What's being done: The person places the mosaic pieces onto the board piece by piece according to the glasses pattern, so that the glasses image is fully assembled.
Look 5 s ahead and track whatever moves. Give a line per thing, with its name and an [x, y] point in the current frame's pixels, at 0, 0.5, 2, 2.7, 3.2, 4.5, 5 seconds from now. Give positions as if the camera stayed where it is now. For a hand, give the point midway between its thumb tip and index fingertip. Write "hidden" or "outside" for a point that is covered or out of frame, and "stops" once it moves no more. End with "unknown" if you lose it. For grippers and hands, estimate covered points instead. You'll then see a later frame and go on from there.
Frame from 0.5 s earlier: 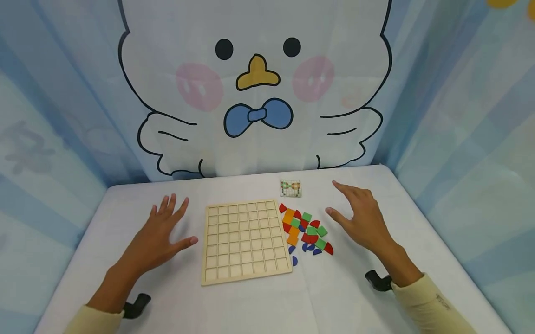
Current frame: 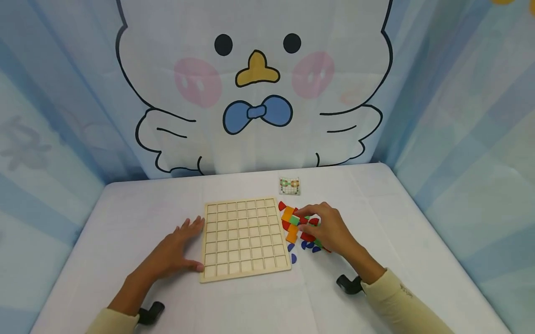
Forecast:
orange square tile: [293, 229] [293, 230] [277, 220] [272, 219] stops
right hand: [298, 219] [292, 228] [281, 218] [275, 216] [274, 217] [282, 206] [284, 205]

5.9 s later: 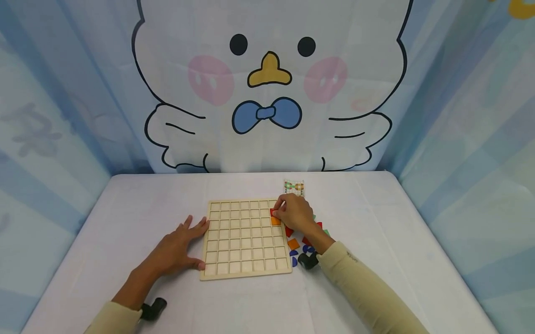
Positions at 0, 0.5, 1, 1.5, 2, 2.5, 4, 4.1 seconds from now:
orange square tile: [290, 222] [290, 222] [290, 222] [290, 223] [280, 214] [265, 213] stops
right hand: [276, 211] [277, 210] [290, 217] [291, 221] [284, 212] [268, 210] [304, 218] [304, 218]

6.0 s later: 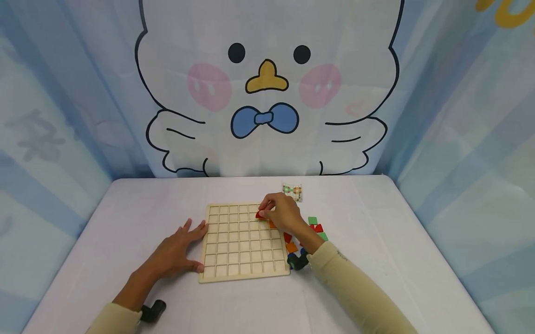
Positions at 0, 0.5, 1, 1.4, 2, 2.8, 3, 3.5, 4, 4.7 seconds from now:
orange square tile: [294, 220] [294, 220] [294, 220] [293, 220] [292, 220] [267, 220] [259, 223] [254, 225] stops
right hand: [261, 211] [256, 212] [257, 213] [281, 211] [293, 219] [272, 217] [264, 220] [257, 222] [269, 218] [286, 234]

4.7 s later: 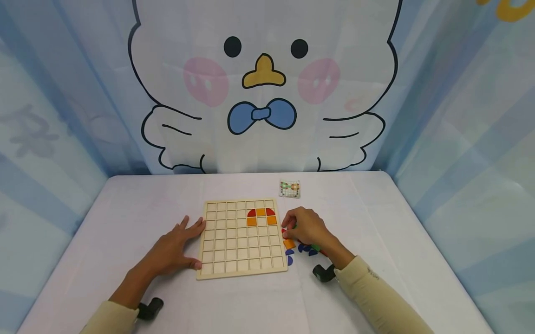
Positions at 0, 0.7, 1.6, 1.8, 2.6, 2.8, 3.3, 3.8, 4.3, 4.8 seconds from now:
red quarter-circle tile: [285, 233] [285, 234] [256, 228] stops
orange square tile: [289, 244] [289, 244] [289, 244] [289, 244] [289, 244] [289, 244] [289, 244] [289, 245] [285, 233] [266, 227]
right hand: [284, 231] [288, 235] [259, 226] [255, 226] [262, 223] [276, 218] [297, 222] [292, 242] [288, 230] [269, 224]

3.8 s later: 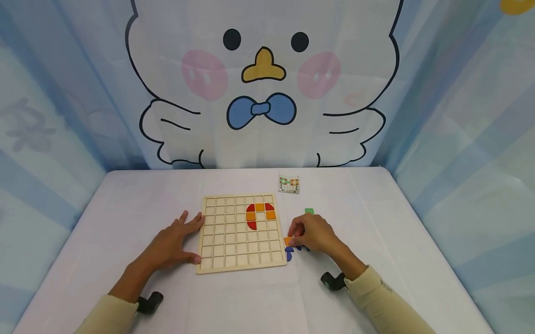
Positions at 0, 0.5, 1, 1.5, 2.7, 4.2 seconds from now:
orange square tile: [288, 241] [284, 229] [265, 223] stops
red quarter-circle tile: [318, 219] [318, 219] [318, 219] [318, 219] [318, 218] [305, 216]
right hand: [291, 237] [287, 226] [268, 220] [264, 222] [313, 210] [306, 216]

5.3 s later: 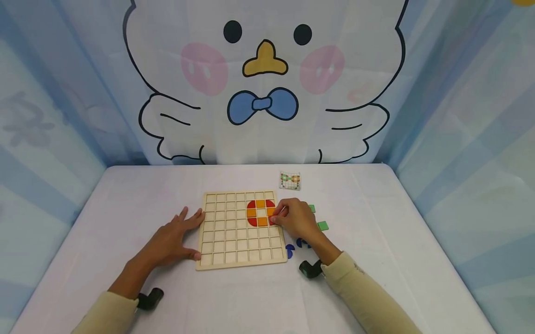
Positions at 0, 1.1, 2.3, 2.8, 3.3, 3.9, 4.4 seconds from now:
blue semicircle tile: [290, 247] [290, 247] [290, 245] [280, 232] [272, 230] stops
right hand: [275, 217] [291, 215] [290, 244] [280, 231] [272, 228] [282, 232] [290, 252]

